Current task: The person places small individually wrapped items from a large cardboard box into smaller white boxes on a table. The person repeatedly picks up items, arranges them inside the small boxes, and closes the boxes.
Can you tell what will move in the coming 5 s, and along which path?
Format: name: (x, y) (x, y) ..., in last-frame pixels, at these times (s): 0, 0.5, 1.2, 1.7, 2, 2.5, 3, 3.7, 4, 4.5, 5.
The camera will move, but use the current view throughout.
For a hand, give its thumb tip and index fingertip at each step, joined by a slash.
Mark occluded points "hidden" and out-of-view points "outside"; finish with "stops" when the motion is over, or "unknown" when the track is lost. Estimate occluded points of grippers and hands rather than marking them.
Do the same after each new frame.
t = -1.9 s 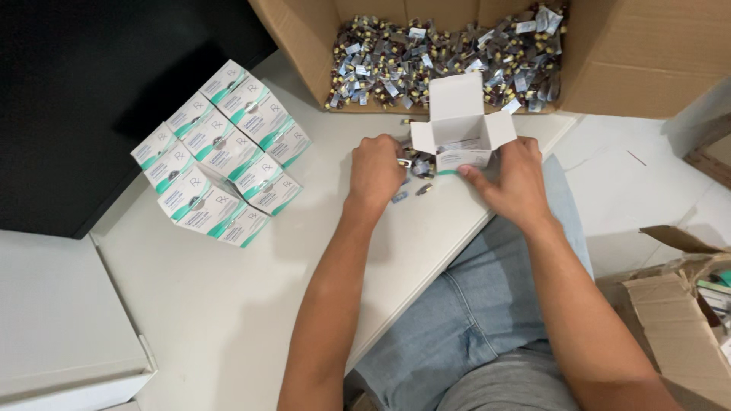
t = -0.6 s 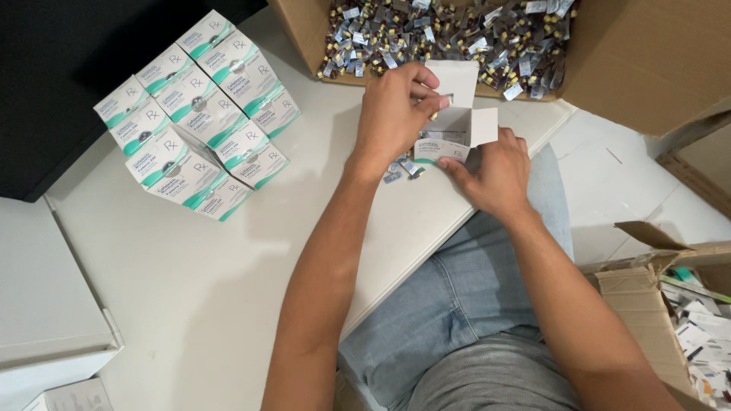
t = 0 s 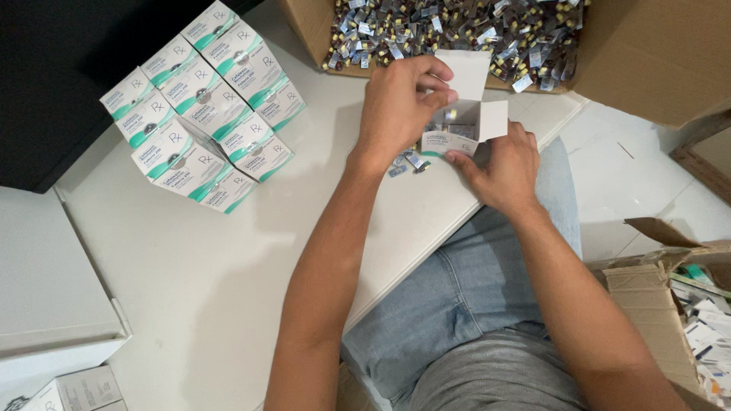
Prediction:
small open white medicine box: (453, 123) (473, 109) (466, 114) (466, 115) (465, 116) (465, 117) (468, 118) (479, 112) (475, 112) stops
small bunch of wrapped capsules: hidden (406, 122) (448, 80) (447, 79) (445, 83) (436, 94) hidden hidden hidden hidden hidden
small bunch of wrapped capsules: hidden hidden hidden hidden hidden hidden hidden (402, 110) (421, 74) (444, 93) (447, 92)
left hand: (450, 97)/(444, 76) (399, 137)/(406, 121) (463, 81)/(457, 52) (464, 81)/(454, 62) (462, 87)/(458, 71) (470, 102)/(459, 66) (437, 75)/(425, 39) (399, 113)/(404, 102) (435, 80)/(430, 60) (460, 100)/(457, 81) (463, 96)/(454, 75)
right hand: (446, 157)/(480, 131) (466, 141)/(498, 120) (460, 146)/(490, 121) (457, 149)/(490, 121) (458, 149)/(489, 124) (457, 150)/(489, 123) (463, 149)/(494, 129) (474, 143)/(505, 124) (471, 143)/(500, 126) stops

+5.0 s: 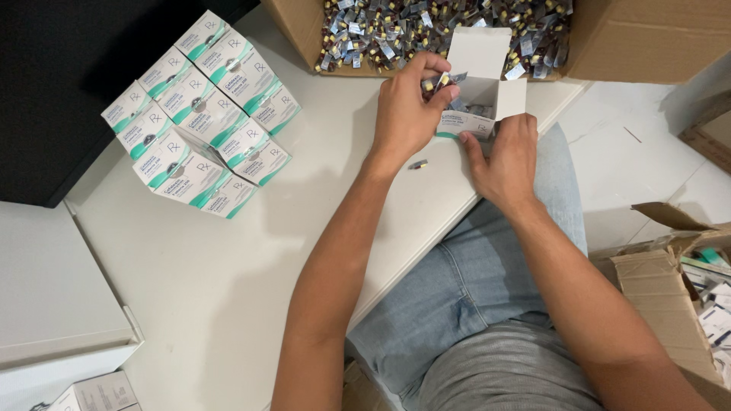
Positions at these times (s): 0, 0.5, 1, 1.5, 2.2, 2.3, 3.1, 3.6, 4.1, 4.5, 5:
small open white medicine box: (468, 106) (468, 107) (467, 108) (467, 108) (476, 103) (476, 102) (470, 102) (471, 105) (468, 108) (472, 111) (482, 100)
small bunch of wrapped capsules: (440, 83) (436, 85) (426, 89) (440, 85) hidden hidden hidden hidden hidden hidden hidden
small bunch of wrapped capsules: hidden hidden hidden hidden hidden (403, 117) (384, 85) (450, 82) (442, 89) hidden hidden
left hand: (456, 86)/(446, 66) (457, 92)/(436, 76) (453, 86)/(445, 79) (463, 87)/(457, 72) (411, 177)/(393, 106) (408, 162)/(399, 117) (394, 96)/(388, 79) (459, 92)/(452, 76) (464, 95)/(443, 89) (469, 96)/(461, 79) (409, 175)/(376, 117)
right hand: (463, 137)/(494, 120) (464, 138)/(495, 121) (463, 138)/(492, 119) (461, 138)/(493, 116) (472, 134)/(506, 111) (472, 134)/(505, 112) (465, 135)/(501, 103) (461, 138)/(497, 104) (460, 141)/(494, 107) (459, 140)/(490, 112) (472, 133)/(508, 110)

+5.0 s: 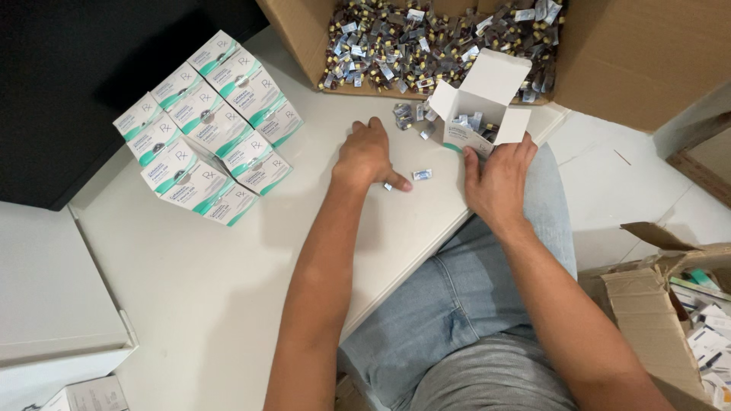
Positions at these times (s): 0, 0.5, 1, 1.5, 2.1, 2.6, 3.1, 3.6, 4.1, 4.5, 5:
small open white medicine box: (476, 122) (470, 124) (467, 125) (467, 126) (468, 125) (467, 131) (464, 128) (464, 125) (465, 127) (378, 159) (334, 169)
small bunch of wrapped capsules: hidden (403, 151) (413, 140) (407, 139) (391, 94) (452, 98) hidden hidden hidden hidden hidden
foil-wrapped capsule: (421, 175) (421, 175) (421, 175) (421, 175) (421, 175) (421, 175) (421, 175) (433, 139) (447, 95) hidden hidden
left hand: (407, 192)/(376, 137) (385, 153)/(393, 151) (410, 140)/(412, 138) (397, 140)/(401, 132) (395, 106)/(392, 94) (451, 101)/(453, 86) (416, 155)/(400, 124) (417, 179)/(418, 164) (451, 106)/(449, 90) (368, 105)/(349, 78) (327, 177)/(304, 151)
right hand: (467, 152)/(501, 131) (465, 154)/(496, 133) (462, 154)/(495, 132) (462, 156)/(495, 131) (460, 157)/(494, 130) (453, 159)/(487, 128) (459, 157)/(493, 130) (458, 157)/(490, 131) (449, 160)/(479, 130) (386, 191)/(401, 164) (392, 131)/(393, 94)

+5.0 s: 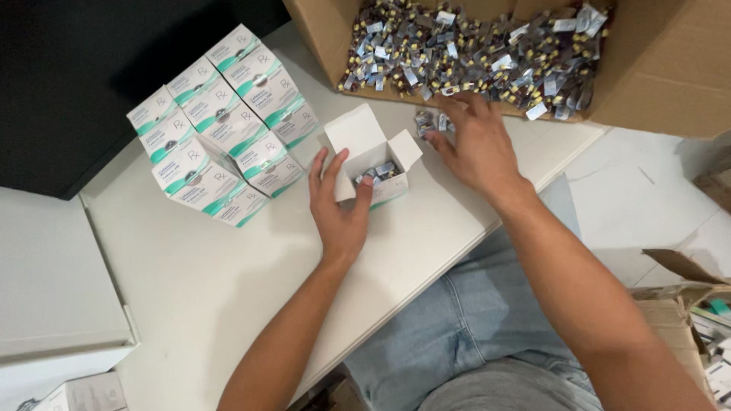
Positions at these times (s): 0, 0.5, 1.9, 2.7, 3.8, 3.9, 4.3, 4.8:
small open white medicine box: (375, 174) (397, 168) (405, 167) (385, 162) (383, 165) (385, 162) stops
small bunch of wrapped capsules: (432, 123) (445, 122) (412, 112) hidden hidden hidden hidden hidden
small bunch of wrapped capsules: hidden hidden hidden (455, 112) (440, 140) (444, 144) (442, 142) (394, 109)
left hand: (367, 181)/(347, 153) (395, 176)/(370, 144) (411, 180)/(380, 140) (392, 173)/(357, 145) stops
right hand: (435, 139)/(440, 102) (451, 130)/(439, 118) (406, 127)/(401, 112) (449, 154)/(471, 105) (438, 148)/(447, 111) (430, 162)/(449, 118) (445, 148)/(439, 143) (386, 122)/(373, 101)

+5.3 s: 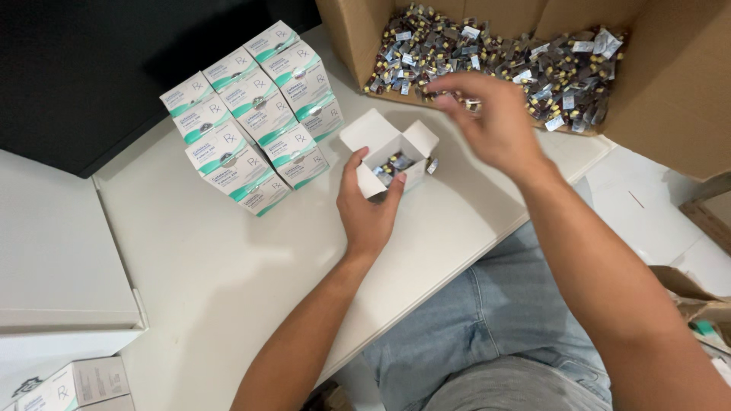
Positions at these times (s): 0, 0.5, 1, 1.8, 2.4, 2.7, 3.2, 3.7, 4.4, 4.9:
small open white medicine box: (393, 166) (384, 158) (408, 162) (402, 163) (372, 156) (375, 164) (368, 221) (346, 209) stops
foil-wrapped capsule: (432, 166) (424, 171) (486, 130) hidden hidden hidden hidden hidden hidden hidden
large handful of wrapped capsules: hidden hidden hidden (533, 74) (446, 133) (439, 136) (421, 148) (418, 127) (410, 138) (410, 138)
left hand: (399, 177)/(364, 149) (396, 177)/(357, 146) (413, 186)/(379, 143) (409, 185)/(373, 150) (388, 172)/(345, 150) (390, 178)/(345, 153) (377, 239)/(338, 204) (360, 234)/(317, 202) stops
right hand: (439, 105)/(434, 88) (427, 179)/(421, 163) (474, 140)/(474, 129) (486, 106)/(529, 72) (470, 124)/(487, 86) (440, 162)/(463, 122) (430, 129)/(419, 110) (404, 165)/(387, 155) (437, 179)/(425, 149) (444, 165)/(432, 154)

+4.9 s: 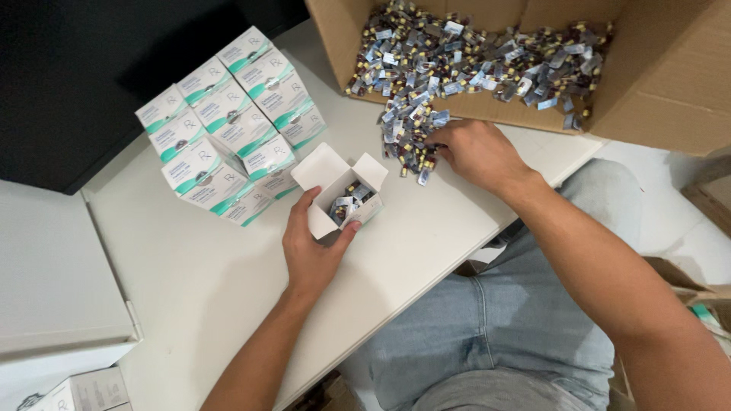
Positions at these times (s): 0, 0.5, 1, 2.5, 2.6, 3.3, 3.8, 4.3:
small open white medicine box: (346, 200) (354, 198) (351, 196) (360, 176) (360, 175) (355, 175) (351, 158) (363, 176)
left hand: (356, 221)/(315, 185) (362, 221)/(323, 185) (360, 215)/(323, 184) (367, 200)/(333, 161) (367, 200)/(331, 161) (358, 204)/(323, 165) (361, 187)/(319, 151) (370, 200)/(328, 163)
right hand: (442, 151)/(430, 139) (449, 149)/(438, 138) (460, 139)/(447, 126) (460, 130)/(452, 124) (460, 131)/(452, 124) (431, 115)/(427, 115) (405, 126)/(400, 116) (426, 130)/(419, 115)

